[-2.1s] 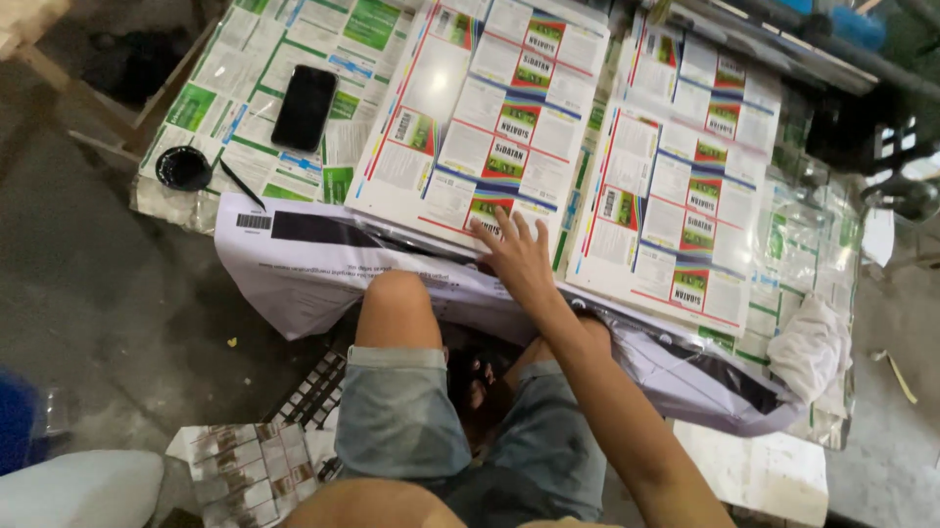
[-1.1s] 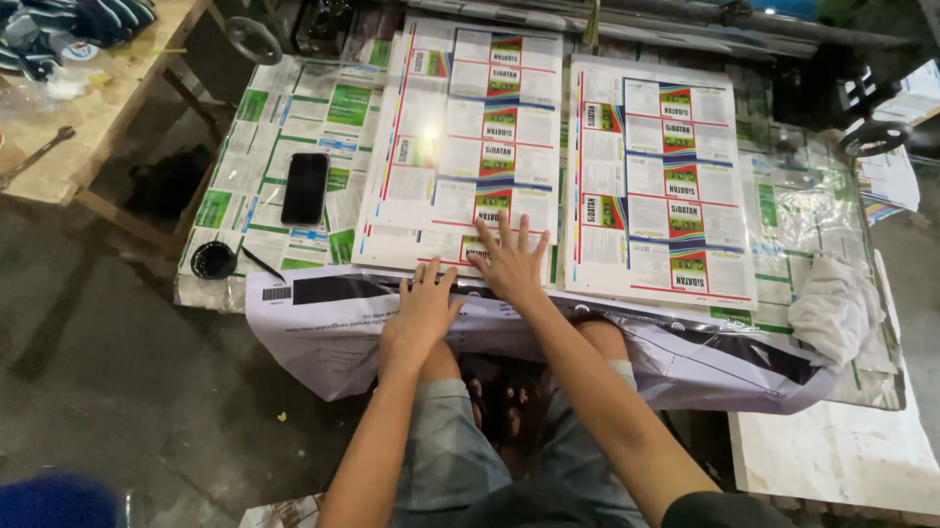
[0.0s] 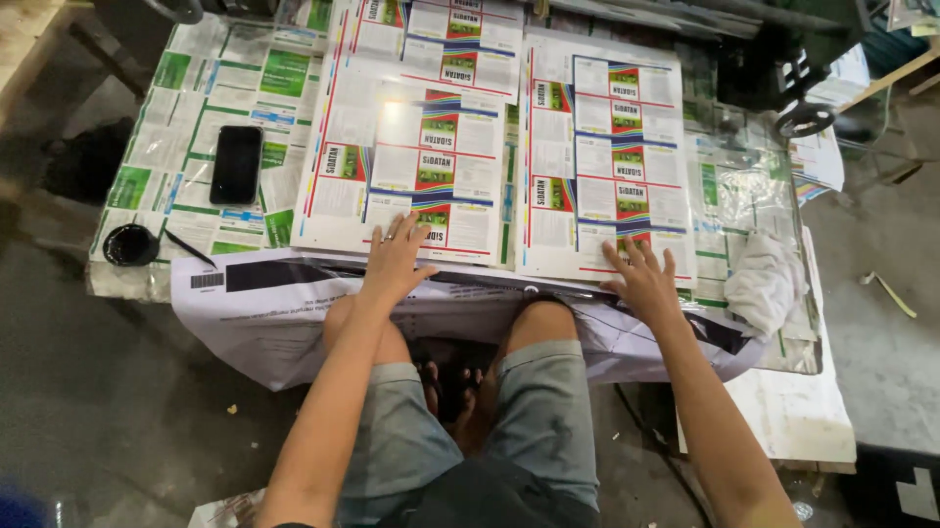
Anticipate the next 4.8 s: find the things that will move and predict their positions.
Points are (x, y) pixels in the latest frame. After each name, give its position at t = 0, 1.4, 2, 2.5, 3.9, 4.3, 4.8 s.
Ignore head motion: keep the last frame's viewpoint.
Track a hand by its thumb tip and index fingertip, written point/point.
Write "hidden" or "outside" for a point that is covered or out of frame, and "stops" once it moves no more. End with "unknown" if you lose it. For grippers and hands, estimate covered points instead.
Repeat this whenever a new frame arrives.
printed label sheet: (605, 154) (629, 103) (637, 52) (637, 52) hidden hidden hidden
printed label sheet: (411, 164) (441, 119) (439, 119) (454, 106) outside outside hidden
printed label sheet: hidden hidden (615, 183) (623, 163) (614, 133) (619, 115) (618, 93)
printed label sheet: hidden hidden hidden hidden (407, 162) (415, 137) (418, 123)
left hand: (432, 268)/(427, 226) (414, 242)/(420, 228) (412, 232)/(422, 203) (411, 222)/(423, 201) (430, 266)/(425, 224) (425, 244)/(429, 225) (427, 246)/(428, 226)
right hand: (603, 285)/(608, 241) (588, 217)/(605, 180) (595, 272)/(608, 227) (615, 271)/(610, 240) (584, 272)/(598, 235) (588, 237)/(603, 200) (587, 215)/(605, 177)

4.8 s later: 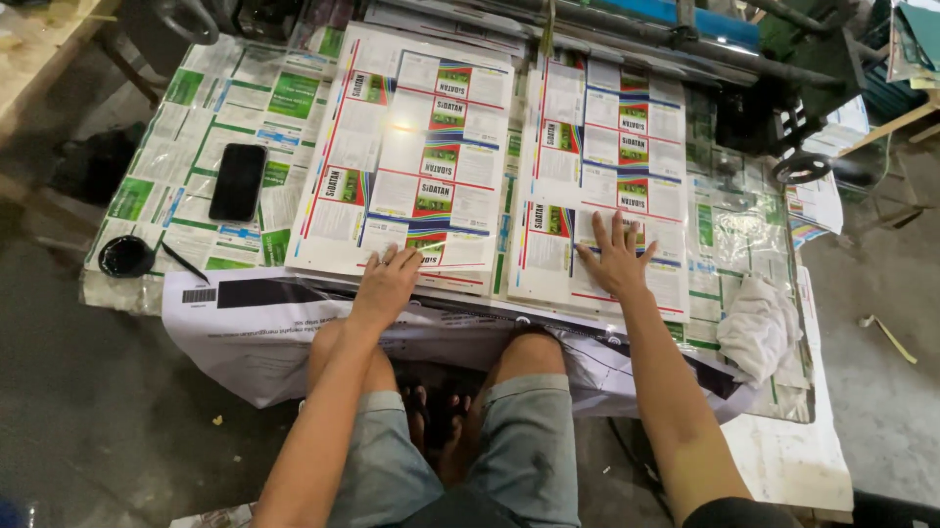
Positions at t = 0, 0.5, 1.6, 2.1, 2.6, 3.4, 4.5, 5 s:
printed label sheet: (609, 135) (612, 94) hidden hidden hidden hidden hidden hidden
printed label sheet: (411, 154) (406, 141) (405, 140) (412, 127) (422, 89) (430, 54) hidden hidden
printed label sheet: (599, 267) (598, 213) (610, 166) (608, 188) (609, 168) (611, 181) (621, 99) (621, 99)
printed label sheet: hidden hidden hidden hidden (401, 212) (401, 212) (408, 148) (417, 168)
printed label sheet: hidden hidden hidden hidden hidden hidden (600, 243) (618, 213)
left hand: (414, 275)/(417, 255) (405, 265)/(414, 240) (408, 269)/(416, 246) (411, 241)/(419, 220) (425, 197)/(431, 177) (407, 282)/(410, 243) (408, 261)/(405, 257) (410, 270)/(406, 265)
right hand: (577, 251)/(595, 214) (592, 298)/(585, 260) (613, 279)/(617, 278) (600, 297)/(608, 299) (625, 290)/(623, 280) (571, 294)/(586, 258) (583, 321)/(595, 272) (624, 298)/(624, 282)

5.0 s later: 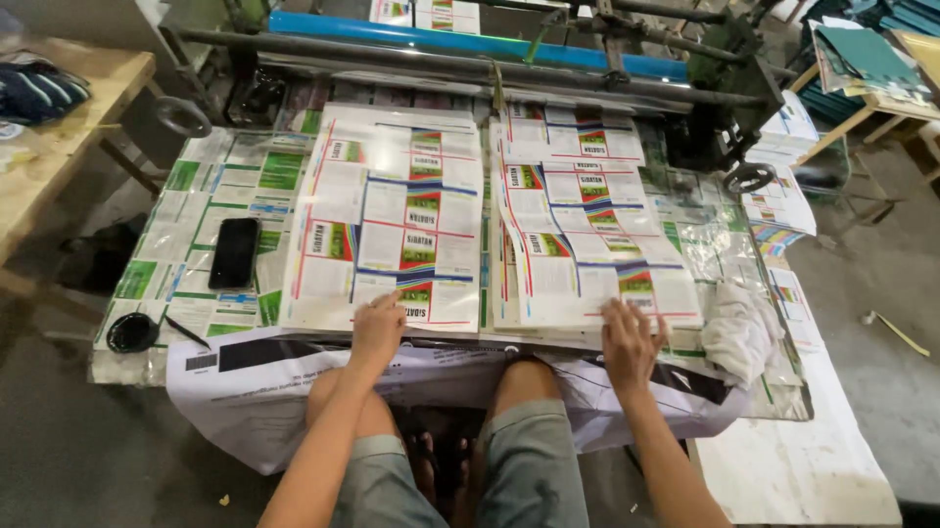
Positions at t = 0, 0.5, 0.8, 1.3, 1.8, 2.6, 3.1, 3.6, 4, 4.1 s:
printed label sheet: (394, 220) (393, 190) (394, 170) (395, 161) (425, 129) (425, 129) hidden hidden hidden hidden
printed label sheet: (590, 242) (580, 219) (574, 220) (575, 222) (582, 214) (574, 212) (575, 187) (574, 165) (567, 148) (567, 148)
printed label sheet: hidden hidden (380, 283) (380, 283) (380, 283) (386, 223) (386, 213) (379, 220) (372, 218) (371, 213)
printed label sheet: hidden hidden hidden hidden hidden hidden hidden (579, 282) (569, 241) (569, 244)
left hand: (404, 319)/(399, 314) (402, 291)/(407, 279) (404, 267)/(411, 251) (408, 247)/(417, 225) outside (412, 325)/(409, 294) (405, 311)/(404, 307) (403, 310)/(406, 301) stops
right hand: (609, 320)/(607, 305) (591, 331)/(590, 319) (590, 333)/(589, 320) (592, 339)/(592, 325) (598, 327)/(597, 314) (559, 328)/(576, 288) (556, 292)/(572, 255) (557, 321)/(571, 274) (589, 325)/(576, 303) (591, 319)/(577, 303)

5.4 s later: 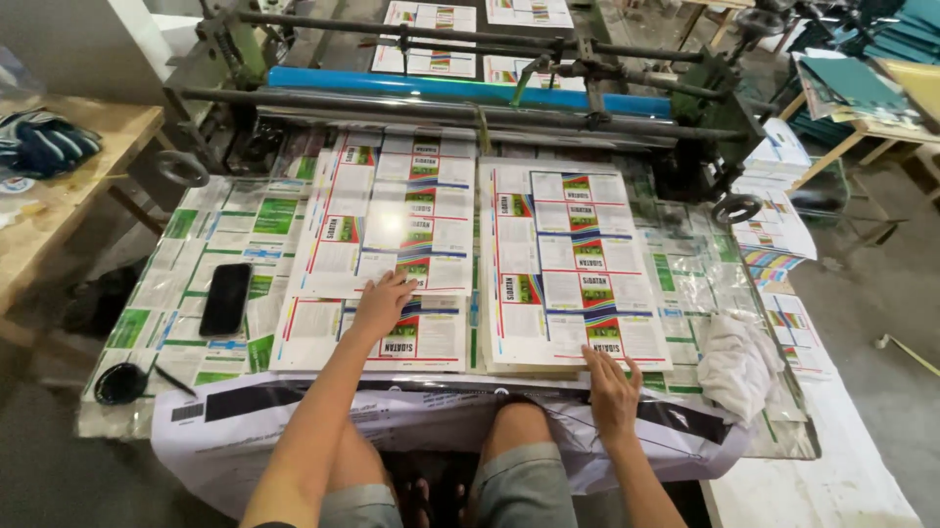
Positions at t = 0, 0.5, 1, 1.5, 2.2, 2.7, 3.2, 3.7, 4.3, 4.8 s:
printed label sheet: (394, 213) (398, 189) (362, 222) (362, 222) hidden hidden hidden hidden hidden hidden
printed label sheet: (570, 261) (572, 261) (560, 273) (565, 239) (567, 225) (548, 182) (548, 182) hidden hidden hidden
printed label sheet: (374, 334) (374, 334) (374, 334) (374, 334) (384, 255) (375, 259) (369, 253) (381, 247) (389, 213) (391, 186)
printed label sheet: hidden hidden hidden hidden hidden (567, 289) (562, 262) (567, 257) stops
left hand: (410, 297)/(417, 284) (446, 274)/(459, 250) outside/(615, 513) (418, 512)/outside (386, 370)/(390, 335) (383, 357)/(385, 349) (374, 337)/(375, 332) (386, 343)/(392, 337) (392, 297)/(397, 289) (404, 284)/(406, 260)
right hand: (596, 371)/(586, 350) (594, 372)/(587, 353) (576, 390)/(579, 360) (560, 352)/(568, 318) (553, 342)/(565, 299) (590, 367)/(576, 345) (597, 347)/(599, 345) (583, 368)/(582, 353) stops

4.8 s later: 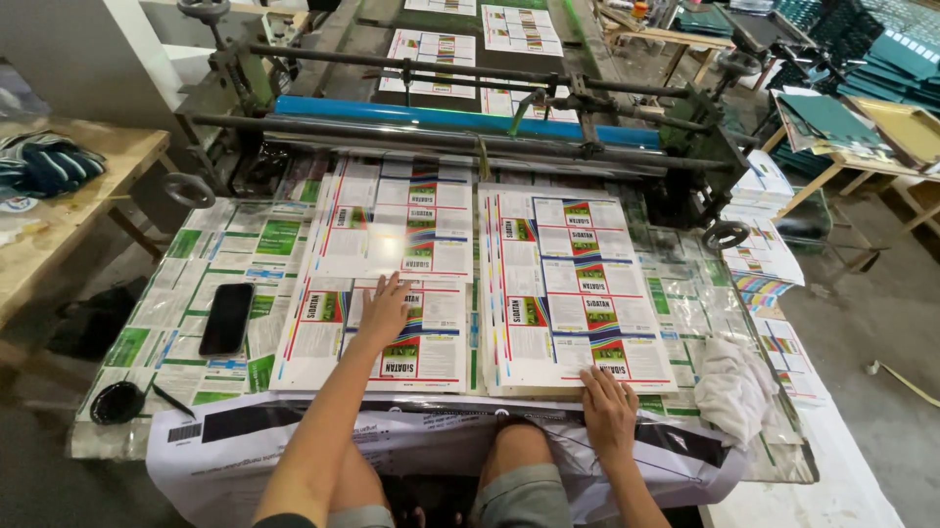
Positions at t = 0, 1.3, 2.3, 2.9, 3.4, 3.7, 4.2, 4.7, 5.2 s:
printed label sheet: (570, 282) (563, 259) (556, 208) hidden hidden hidden hidden hidden hidden
printed label sheet: (374, 330) (383, 290) (380, 286) (378, 289) (381, 264) (389, 246) (393, 226) (400, 206) (400, 206)
printed label sheet: hidden hidden (570, 307) (562, 284) (560, 270) (566, 283) (561, 284) (558, 282) (569, 283)
left hand: (407, 308)/(409, 285) (383, 382)/(391, 370) (385, 375)/(397, 352) (388, 375)/(396, 354) (394, 351)/(399, 334) (398, 327)/(404, 311) (403, 301)/(408, 282) (404, 369)/(403, 332) (387, 385)/(393, 357)
right hand: (586, 390)/(585, 372) (555, 353)/(565, 319) (594, 380)/(582, 361) (589, 390)/(583, 378) (598, 372)/(596, 362) (587, 392)/(586, 377) (583, 391)/(583, 377) (603, 382)/(591, 364) (565, 395)/(572, 358)

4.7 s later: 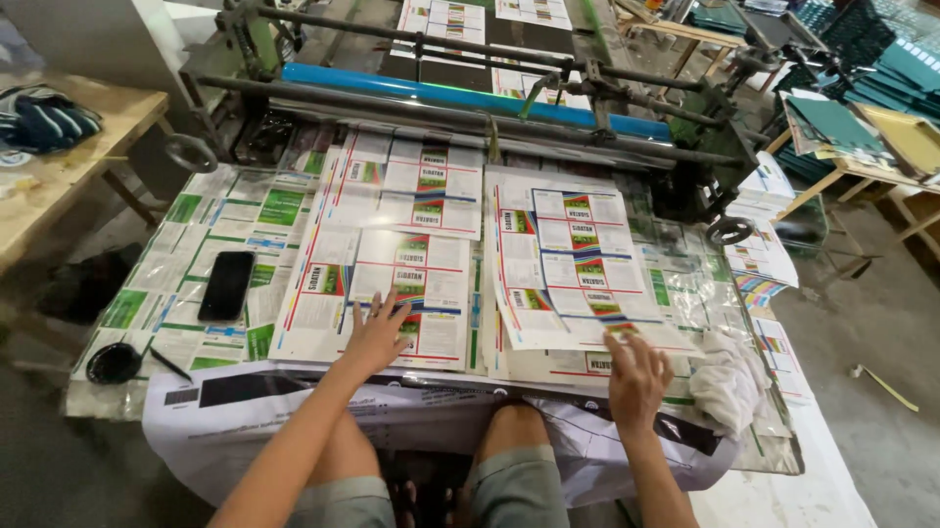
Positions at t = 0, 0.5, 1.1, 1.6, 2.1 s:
printed label sheet: (570, 261) (580, 262) (581, 240) (582, 222) (575, 197)
printed label sheet: (379, 296) (379, 296) (413, 271) (426, 267) (422, 308)
left hand: (409, 342)/(409, 305) (392, 357)/(399, 330) (381, 348)/(391, 333) (389, 344)/(393, 334) (381, 343)/(387, 315)
right hand: (609, 363)/(598, 344) (570, 374)/(579, 338) (560, 324)/(575, 289) (561, 317)/(580, 284) (573, 389)/(589, 343)

